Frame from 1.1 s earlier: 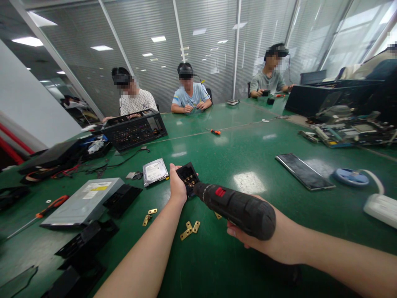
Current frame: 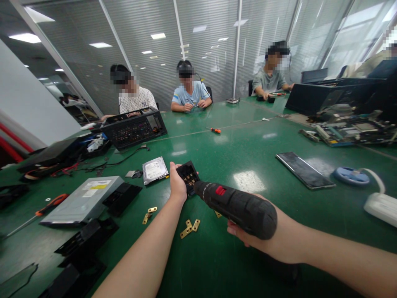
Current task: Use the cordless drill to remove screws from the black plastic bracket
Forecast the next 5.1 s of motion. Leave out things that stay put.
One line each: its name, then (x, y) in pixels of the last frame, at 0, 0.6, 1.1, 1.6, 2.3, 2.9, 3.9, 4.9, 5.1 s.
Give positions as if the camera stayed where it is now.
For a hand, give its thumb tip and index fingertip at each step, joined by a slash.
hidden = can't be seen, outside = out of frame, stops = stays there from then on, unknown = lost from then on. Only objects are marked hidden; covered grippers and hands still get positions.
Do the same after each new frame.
right hand: (230, 231)/(230, 218) (230, 231)/(228, 218) (230, 234)/(228, 218) (231, 230)/(229, 217) (232, 230)/(232, 219) (232, 232)/(226, 214) (230, 232)/(226, 214) (233, 238)/(234, 224) (231, 242)/(230, 225)

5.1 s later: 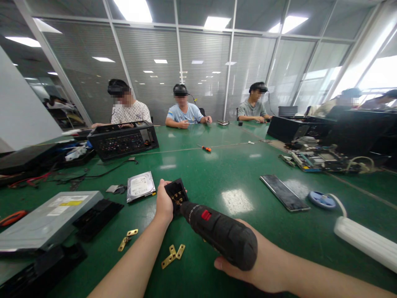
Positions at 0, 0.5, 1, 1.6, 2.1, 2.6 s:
black cordless drill: (222, 234) (223, 233) (225, 232) (226, 230) stops
right hand: (218, 272)/(218, 251) (220, 266)/(221, 250) (222, 264)/(224, 251) (222, 261)/(230, 254) (223, 259)/(229, 255) (221, 258)/(227, 255)

